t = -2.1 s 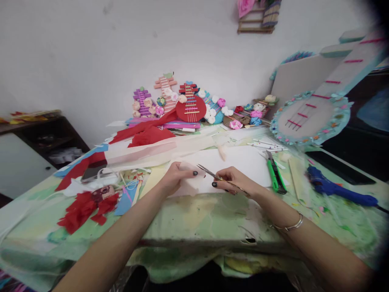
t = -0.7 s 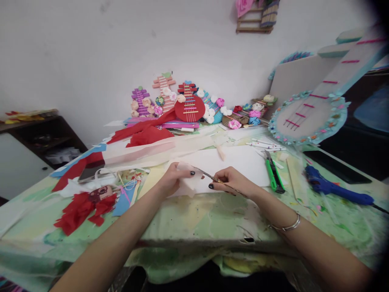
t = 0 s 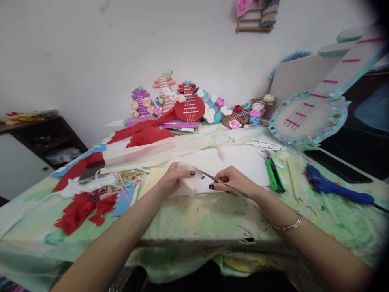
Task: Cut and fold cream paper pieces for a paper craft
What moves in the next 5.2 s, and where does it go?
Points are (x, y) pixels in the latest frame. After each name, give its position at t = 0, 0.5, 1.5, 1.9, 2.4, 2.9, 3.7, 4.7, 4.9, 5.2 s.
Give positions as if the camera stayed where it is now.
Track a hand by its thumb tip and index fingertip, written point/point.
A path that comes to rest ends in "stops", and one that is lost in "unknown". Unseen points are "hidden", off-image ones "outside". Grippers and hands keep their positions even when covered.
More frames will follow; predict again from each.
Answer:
gold-handled scissors: (219, 182) (220, 178) (218, 183) (218, 183) (227, 162) (242, 159) (247, 163) stops
small cream paper piece: (191, 182) (192, 181) (193, 184) (193, 184) (194, 180) (191, 169) (204, 169) (207, 181) stops
left hand: (194, 176)/(198, 172) (195, 175)/(200, 173) (197, 176)/(200, 173) (197, 176)/(200, 173) (195, 168)/(197, 167) (190, 160)/(185, 163) (201, 176)/(205, 176) (199, 184)/(205, 188) (201, 183)/(206, 185) (199, 181)/(205, 179)
right hand: (211, 188)/(218, 192) (211, 184)/(219, 188) (210, 187)/(217, 192) (209, 187)/(218, 192) (221, 168)/(224, 167) (244, 163)/(244, 165) (216, 174)/(208, 172) (218, 179)/(211, 183) (215, 180)/(208, 185) (216, 177)/(208, 177)

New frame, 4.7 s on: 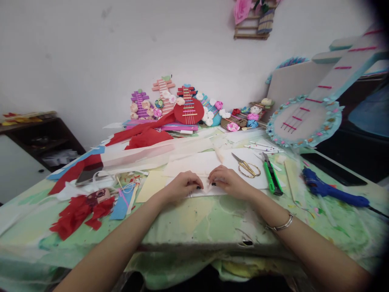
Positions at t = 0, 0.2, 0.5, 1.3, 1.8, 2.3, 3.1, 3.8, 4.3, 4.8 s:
left hand: (197, 186)/(204, 191) (199, 185)/(205, 188) (198, 183)/(204, 182) (200, 181)/(204, 180) (199, 180)/(204, 182) (199, 180)/(205, 183) (201, 180)/(206, 183) (204, 183)/(207, 189) (198, 197)/(210, 194) (198, 200)/(209, 195)

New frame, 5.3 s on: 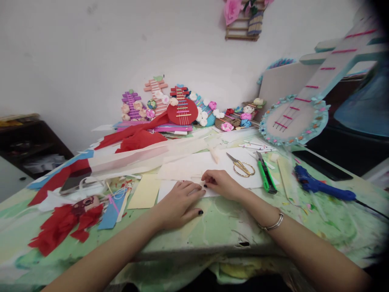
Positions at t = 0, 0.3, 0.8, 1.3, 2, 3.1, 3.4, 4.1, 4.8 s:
left hand: (201, 211)/(208, 196) (201, 213)/(208, 195) (201, 213)/(208, 195) (203, 215)/(208, 195) (201, 222)/(205, 193) (202, 219)/(206, 194) (197, 214)/(203, 192) (197, 185)/(199, 185) (198, 186)/(198, 186)
right hand: (208, 184)/(203, 183) (208, 183)/(204, 180) (215, 181)/(210, 176) (210, 184)/(209, 179) (217, 194)/(204, 191) (215, 205)/(201, 194) (216, 203)/(201, 196) (218, 202)/(203, 194) (222, 202)/(205, 195)

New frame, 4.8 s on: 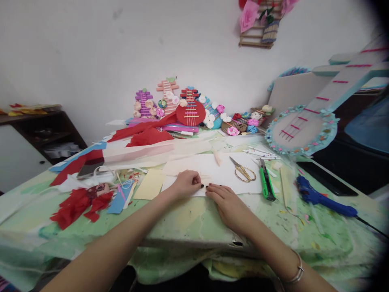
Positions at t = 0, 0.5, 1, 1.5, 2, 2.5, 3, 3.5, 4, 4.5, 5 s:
left hand: (199, 185)/(199, 186) (204, 194)/(201, 194) (204, 192)/(206, 187) (198, 187)/(200, 190) (194, 186)/(200, 183) (198, 190)/(200, 192) (197, 190)/(198, 193) (196, 190)/(196, 193) (195, 189)/(194, 191) stops
right hand: (220, 203)/(205, 195) (217, 197)/(207, 191) (213, 188)/(209, 192) (222, 184)/(216, 184) (218, 187)/(212, 189) (217, 188)/(212, 190) (218, 189)/(213, 191) (215, 189)/(214, 190) stops

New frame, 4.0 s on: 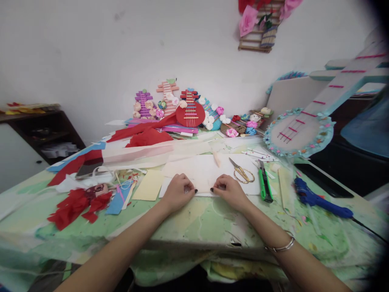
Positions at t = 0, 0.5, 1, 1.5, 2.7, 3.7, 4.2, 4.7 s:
left hand: (194, 190)/(193, 192) (193, 190)/(193, 193) (192, 190)/(193, 193) (193, 190)/(196, 188) (198, 203)/(203, 194) (200, 202)/(199, 188) (195, 198)/(199, 180) (198, 195)/(198, 197)
right hand: (214, 189)/(215, 191) (214, 189)/(214, 191) (214, 189)/(214, 192) (215, 190)/(211, 188) (213, 201)/(208, 195) (217, 199)/(208, 194) (219, 187)/(205, 182) (218, 187)/(207, 184)

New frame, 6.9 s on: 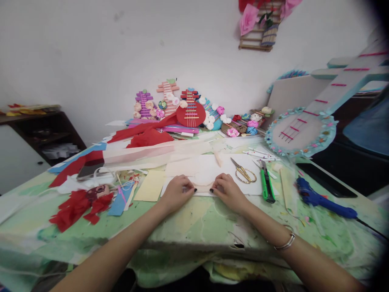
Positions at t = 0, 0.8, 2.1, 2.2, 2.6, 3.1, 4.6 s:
small cream paper piece: (203, 186) (203, 186) (202, 188) (203, 188) (202, 186) (202, 188) (205, 177)
left hand: (193, 188)/(193, 192) (193, 189)/(193, 192) (196, 202)/(204, 193) (195, 202)/(203, 193) (192, 202)/(197, 194) (190, 203)/(194, 198) (206, 174)/(203, 174)
right hand: (213, 189)/(213, 191) (214, 189)/(214, 191) (210, 201)/(205, 195) (211, 201)/(207, 197) (215, 200)/(212, 199) (219, 200)/(212, 195) (209, 180)/(207, 177)

